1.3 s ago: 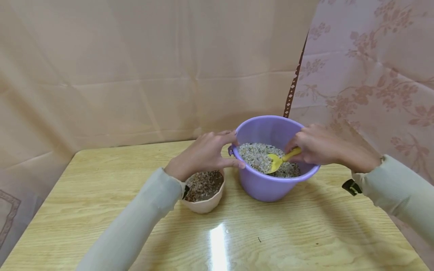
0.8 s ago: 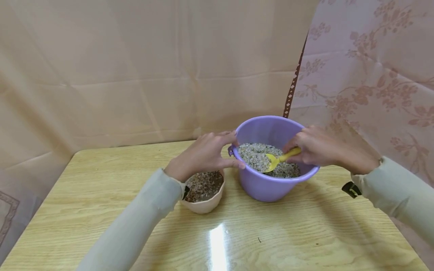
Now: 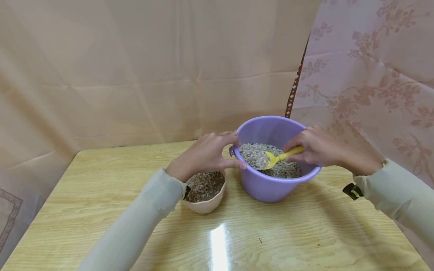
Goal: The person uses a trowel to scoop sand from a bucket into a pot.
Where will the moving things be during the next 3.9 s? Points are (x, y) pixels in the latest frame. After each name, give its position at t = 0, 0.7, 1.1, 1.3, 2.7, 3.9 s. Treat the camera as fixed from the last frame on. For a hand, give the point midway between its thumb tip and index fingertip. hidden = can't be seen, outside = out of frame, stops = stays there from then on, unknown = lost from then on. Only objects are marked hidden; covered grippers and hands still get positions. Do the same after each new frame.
yellow plastic trowel: (277, 159) (277, 157) (277, 156) (278, 154) (278, 148) (283, 141)
right hand: (284, 158) (285, 157) (285, 155) (286, 155) (290, 149) (296, 143)

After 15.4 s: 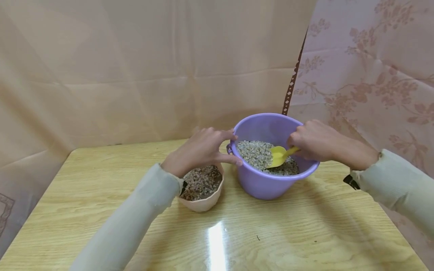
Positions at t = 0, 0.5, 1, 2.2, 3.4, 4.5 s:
yellow plastic trowel: (285, 154) (281, 154) (280, 154) (276, 153) (273, 151) (274, 149)
right hand: (291, 156) (286, 155) (286, 154) (282, 153) (281, 151) (284, 149)

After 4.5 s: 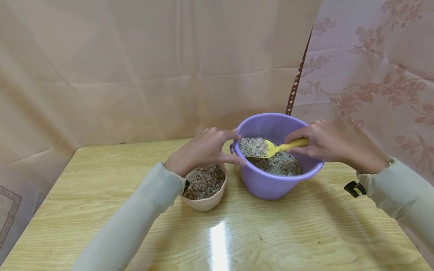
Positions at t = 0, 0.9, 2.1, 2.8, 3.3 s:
yellow plastic trowel: (277, 148) (279, 144) (283, 140) (283, 139) (279, 141)
left hand: (245, 151) (244, 151) (244, 150) (238, 148) (219, 154)
right hand: (287, 149) (291, 146) (297, 142) stops

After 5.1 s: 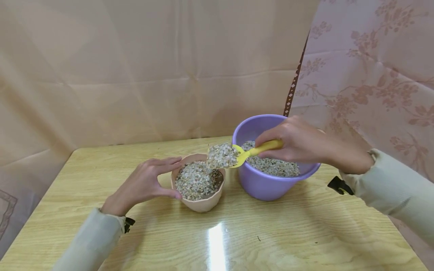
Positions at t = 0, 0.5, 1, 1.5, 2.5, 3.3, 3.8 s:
yellow plastic trowel: (245, 154) (239, 159) (235, 161) (232, 161) (232, 161) (233, 159) (236, 154)
right hand: (257, 154) (250, 158) (246, 160) (242, 162) (241, 159) (244, 157) (246, 154)

